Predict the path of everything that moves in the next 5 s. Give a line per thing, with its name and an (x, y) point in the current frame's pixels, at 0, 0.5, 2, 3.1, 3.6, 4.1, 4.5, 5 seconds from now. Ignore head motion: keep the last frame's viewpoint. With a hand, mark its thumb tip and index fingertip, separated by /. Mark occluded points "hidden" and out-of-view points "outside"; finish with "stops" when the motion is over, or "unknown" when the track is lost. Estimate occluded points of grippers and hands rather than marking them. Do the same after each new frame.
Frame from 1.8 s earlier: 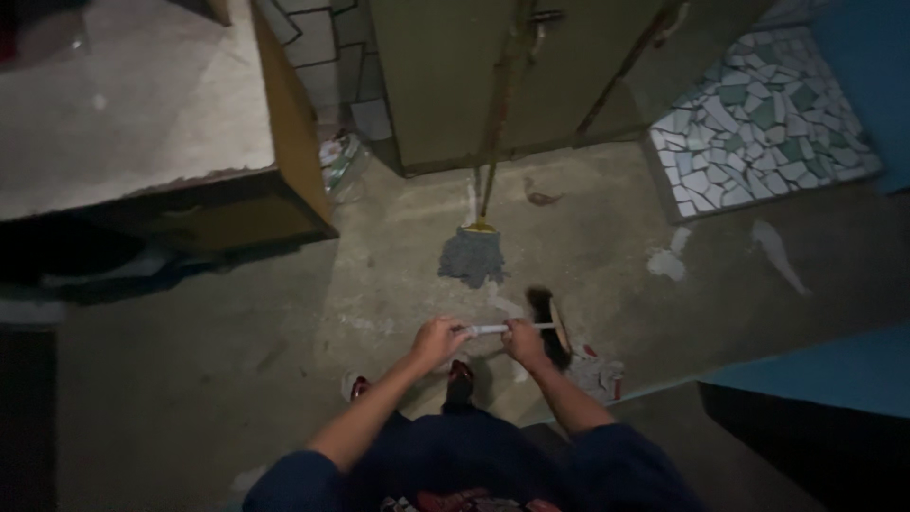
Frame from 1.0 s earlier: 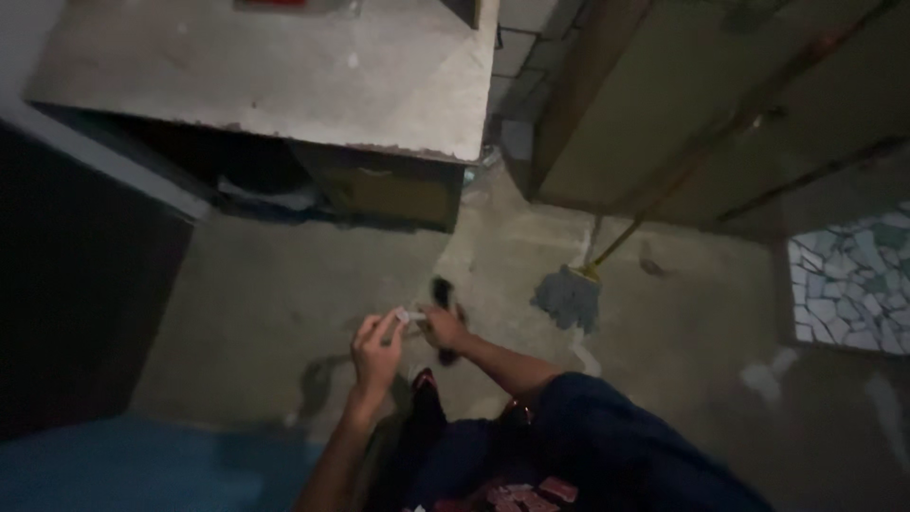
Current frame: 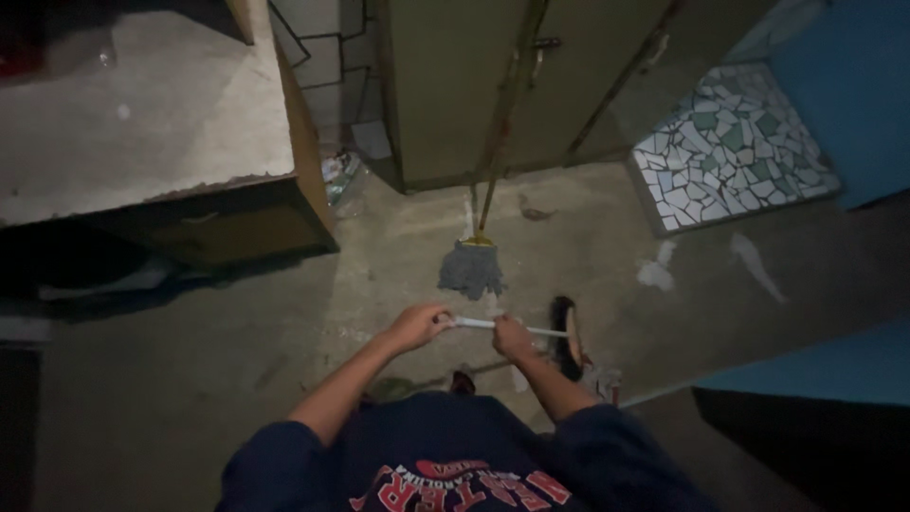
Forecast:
white-handled broom with black bristles: (519, 329) (463, 332) (419, 337) (270, 367) (294, 354) (249, 345) (214, 378) (260, 388)
left hand: (450, 326)/(447, 317) (408, 332)/(404, 325) (202, 317)/(228, 355) (169, 350)/(181, 382) (206, 340)/(224, 355) (247, 327)/(260, 348) (222, 357)/(234, 362) (271, 358)/(284, 376)
right hand: (494, 331)/(491, 324) (437, 333)/(438, 322) (453, 344)/(456, 338) (388, 365)/(386, 362) (412, 358)/(415, 351) (389, 369)/(378, 356) (364, 381)/(350, 372) (376, 360)/(371, 353)

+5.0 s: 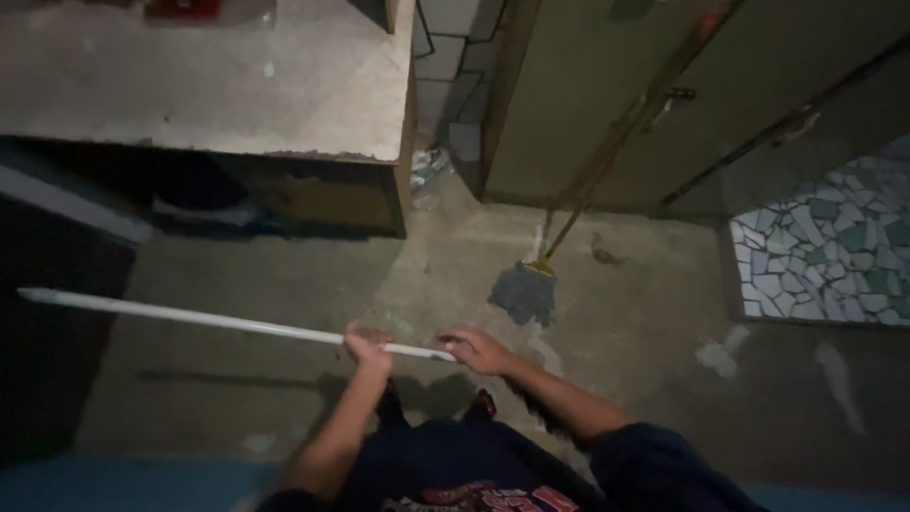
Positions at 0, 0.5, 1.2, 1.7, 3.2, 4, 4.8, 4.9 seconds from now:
white-handled broom with black bristles: (341, 340) (350, 329) (462, 343) (507, 338) (392, 311) (560, 329) (523, 327) (519, 331)
left hand: (355, 316)/(362, 335) (360, 314)/(374, 335) (378, 291)/(387, 310) (434, 287)/(434, 316) (307, 274)/(324, 301) (557, 328)/(548, 333) (494, 299)/(489, 305) (493, 300)/(487, 308)
right hand: (450, 345)/(445, 337) (476, 350)/(478, 342) (476, 366)/(478, 332) (473, 339)/(475, 334) (370, 317)/(368, 310) (534, 333)/(539, 322) (486, 310)/(492, 301) (484, 312)/(488, 305)

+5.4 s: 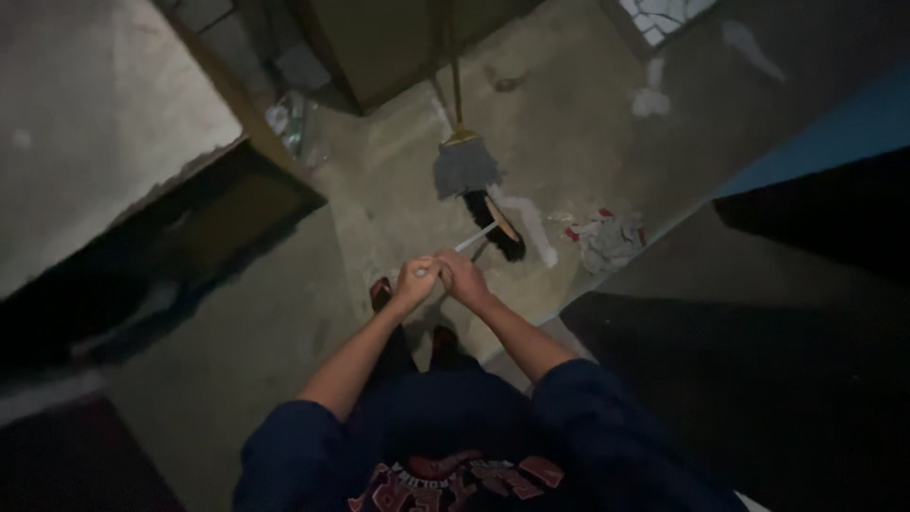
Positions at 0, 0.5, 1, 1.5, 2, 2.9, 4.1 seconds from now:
white-handled broom with black bristles: (464, 245) (439, 278) (387, 331) (380, 330) (371, 343) (433, 335) (398, 302)
left hand: (436, 259)/(436, 262) (418, 288)/(422, 297) (365, 347)/(372, 352) (371, 333)/(373, 340) (353, 359)/(355, 367) (449, 350)/(444, 356) (370, 315)/(377, 318)
right hand: (441, 269)/(437, 258) (420, 304)/(414, 290) (374, 358)/(362, 345) (374, 347)/(365, 336) (359, 365)/(347, 355) (433, 356)/(432, 348) (380, 316)/(373, 309)

